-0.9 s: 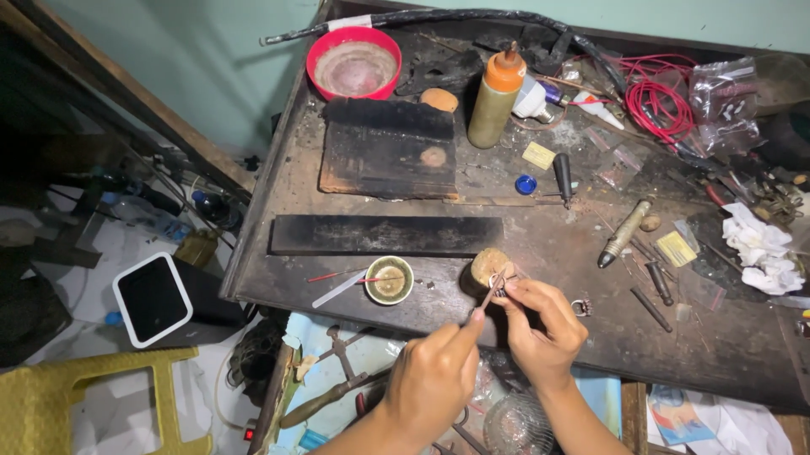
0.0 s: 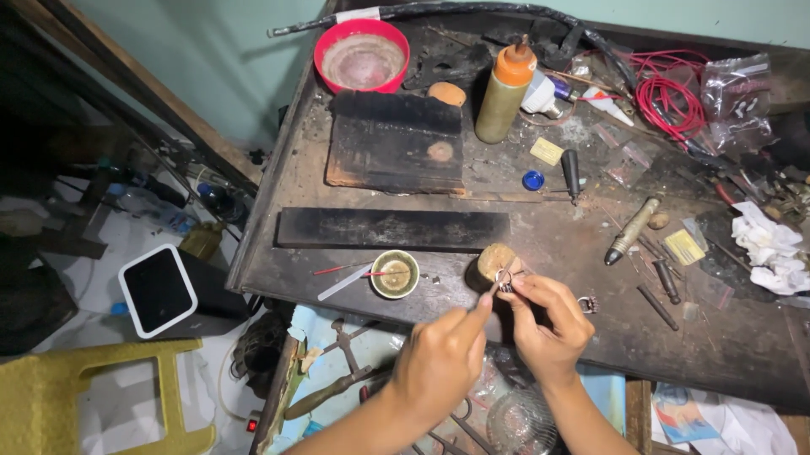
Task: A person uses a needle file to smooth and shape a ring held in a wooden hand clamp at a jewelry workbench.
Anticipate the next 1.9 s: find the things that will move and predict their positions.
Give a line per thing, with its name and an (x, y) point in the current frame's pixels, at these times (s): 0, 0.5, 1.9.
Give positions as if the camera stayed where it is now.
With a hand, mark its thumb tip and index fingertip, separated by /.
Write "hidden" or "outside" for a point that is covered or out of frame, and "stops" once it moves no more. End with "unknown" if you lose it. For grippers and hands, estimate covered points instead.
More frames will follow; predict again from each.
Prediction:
metal needle file: (495, 286) (463, 283) (495, 293)
left hand: (477, 324)/(492, 296) (451, 324)/(451, 298) (472, 342)/(482, 312)

